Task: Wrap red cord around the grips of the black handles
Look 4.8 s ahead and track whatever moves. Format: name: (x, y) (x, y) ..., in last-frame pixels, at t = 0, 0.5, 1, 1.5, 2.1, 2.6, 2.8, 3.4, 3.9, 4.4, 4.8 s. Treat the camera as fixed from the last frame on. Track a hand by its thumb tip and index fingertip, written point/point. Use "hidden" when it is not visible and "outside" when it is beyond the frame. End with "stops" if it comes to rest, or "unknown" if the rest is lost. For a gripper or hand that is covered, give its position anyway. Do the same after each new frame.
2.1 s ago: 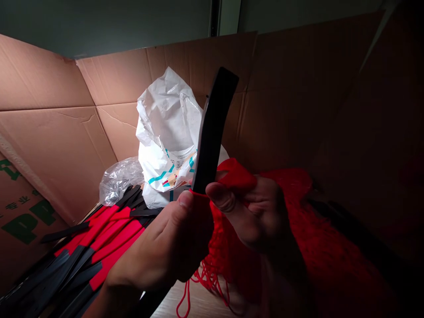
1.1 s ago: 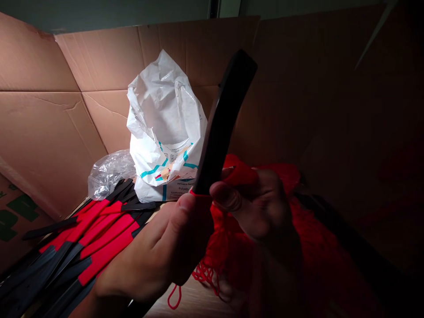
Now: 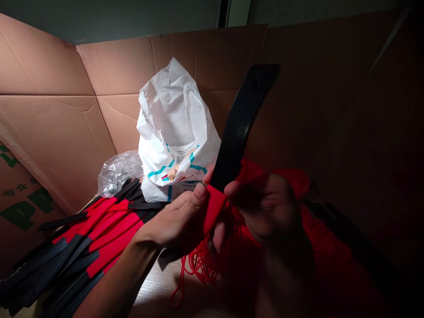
black handle with red cord grip: (211, 205) (198, 183) (191, 190) (195, 205) (201, 194) (196, 202) (196, 213) (187, 212) (177, 216) (176, 212) (180, 199)
bundle of red cord: (229, 238) (215, 237) (219, 236) (222, 243) (223, 244) (219, 245) (225, 247) (219, 243) (213, 245) (215, 235) (228, 234)
left hand: (205, 178)/(216, 245) (205, 184)/(204, 180) (198, 191)/(197, 216) (192, 185)/(196, 229) (201, 184)/(210, 212) (195, 196)/(193, 228) (190, 184)/(191, 233) (193, 185)/(194, 222) (188, 182)/(185, 221) (182, 175)/(175, 218) (193, 169)/(182, 203)
right hand: (219, 184)/(205, 186) (199, 169)/(222, 213) (207, 173)/(216, 201) (205, 185)/(219, 210) (201, 187)/(191, 190) (199, 192)/(205, 205) (207, 190)/(212, 206) (200, 181)/(207, 202) (194, 172)/(202, 193) (214, 156)/(214, 163) (231, 150)/(240, 149)

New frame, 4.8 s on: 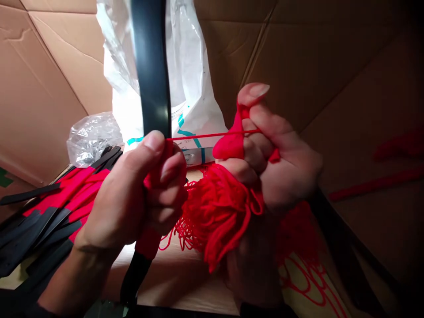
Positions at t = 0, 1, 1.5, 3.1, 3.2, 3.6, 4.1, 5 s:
black handle with red cord grip: (158, 175) (147, 173) (103, 178) (130, 189) (139, 192) (150, 198) (156, 200) (160, 212)
bundle of red cord: (219, 208) (201, 206) (214, 215) (196, 236) stops
small black snips: hidden hidden (86, 255) hidden hidden (214, 226) (190, 235) (191, 225)
left hand: (178, 128)/(162, 179) (170, 124)/(162, 172) (127, 113)/(118, 165) (153, 129)/(155, 181) (164, 142)/(161, 184) (180, 158)/(192, 173) (184, 165)/(203, 151) (185, 171)/(208, 169)
right hand: (240, 98)/(257, 94) (226, 113)/(222, 124) (262, 192)/(250, 203) (173, 298)/(183, 293) (209, 270)/(200, 263) (225, 216)/(204, 197) (209, 228)/(183, 216) (204, 205)/(190, 182)

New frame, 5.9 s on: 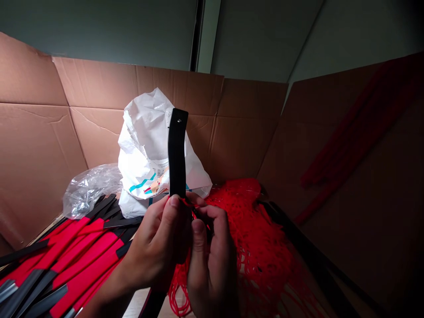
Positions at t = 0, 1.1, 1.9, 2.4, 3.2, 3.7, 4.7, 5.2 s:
black handle with red cord grip: (172, 225) (168, 229) (166, 230) (167, 231) (163, 229) (162, 227) (159, 229) (158, 231)
small black snips: (200, 221) (195, 219) (190, 218) (191, 217) (187, 216) (185, 214) (179, 210) (178, 206)
left hand: (178, 194)/(195, 197) (172, 198)/(192, 203) (170, 196)/(192, 197) (171, 199)/(192, 199) (167, 194)/(188, 198) (166, 192)/(186, 197) (175, 195)/(184, 224) (176, 196)/(178, 232)
right hand: (196, 220)/(191, 208) (179, 213)/(186, 210) (176, 216)/(184, 221) (175, 217)/(185, 220) (171, 216)/(181, 217) (170, 214)/(178, 213) (174, 209)/(160, 206) (173, 207)/(160, 211)

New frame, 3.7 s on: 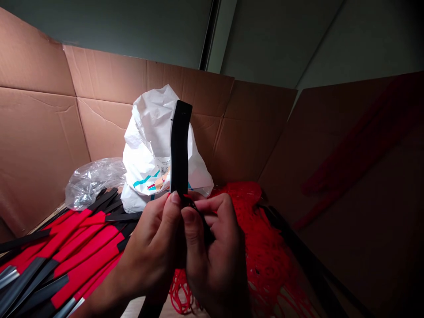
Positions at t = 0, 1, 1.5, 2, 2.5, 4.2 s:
black handle with red cord grip: (174, 225) (173, 227) (172, 229) (169, 226) (160, 218) (139, 203)
bundle of red cord: (182, 287) (182, 287) (182, 287) (182, 287) (182, 287) (222, 245)
small black snips: (197, 214) (191, 209) (191, 206) (190, 202) (189, 199) (175, 220)
left hand: (179, 190)/(196, 197) (191, 194)/(196, 223) (193, 195)/(191, 231) (186, 192)/(187, 226) (182, 181)/(181, 210) (156, 163)/(153, 191)
right hand: (183, 213)/(191, 213) (188, 208)/(171, 204) (187, 206)/(171, 209) (183, 203)/(167, 209) (192, 198)/(195, 227) (182, 221)/(186, 219)

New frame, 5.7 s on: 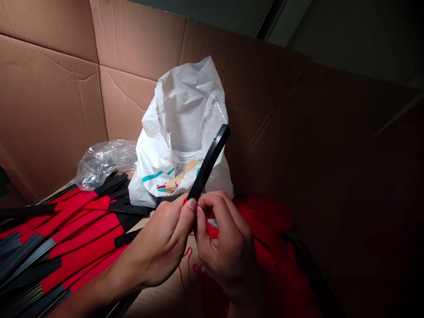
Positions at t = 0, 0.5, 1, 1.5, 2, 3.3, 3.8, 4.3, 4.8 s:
black handle with red cord grip: (179, 225) (180, 228) (180, 227) (185, 240) (188, 241) (193, 247) (191, 246) (192, 247) (187, 244)
white pen-shaped tool: (214, 223) (222, 221) (262, 226) (279, 227) (268, 211) (249, 199) (255, 200) (242, 197) (241, 196)
left hand: (198, 197)/(193, 226) (203, 201)/(193, 227) (200, 196)/(191, 227) (209, 209)/(195, 238) (209, 204)/(198, 239) (219, 212)/(203, 254) (223, 213)/(202, 254) (225, 218)/(206, 248) (221, 218)/(202, 238)
right hand: (202, 207)/(197, 216) (204, 206)/(202, 217) (249, 207)/(230, 214) (338, 205)/(279, 218) (277, 204)/(254, 209) (252, 190)/(232, 202) (250, 192)/(232, 204) (239, 188)/(224, 203) (233, 190)/(218, 203)

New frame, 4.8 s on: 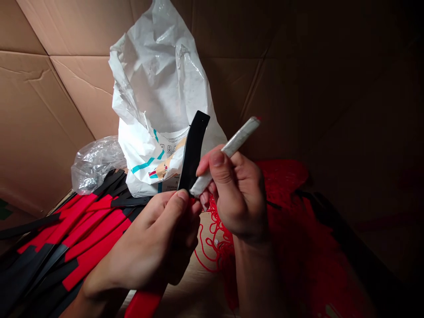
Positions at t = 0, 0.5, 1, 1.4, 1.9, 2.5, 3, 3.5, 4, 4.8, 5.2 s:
left hand: (207, 188)/(192, 214) (200, 187)/(191, 220) (205, 186)/(191, 219) (194, 185)/(191, 220) (200, 181)/(190, 216) (188, 186)/(192, 218) (189, 183)/(190, 216) (186, 184)/(190, 215) stops
right hand: (212, 152)/(201, 172) (220, 147)/(207, 168) (214, 149)/(201, 170) (225, 147)/(206, 169) (215, 145)/(201, 168) (222, 144)/(205, 168) (210, 148)/(198, 171) (217, 148)/(201, 170) stops

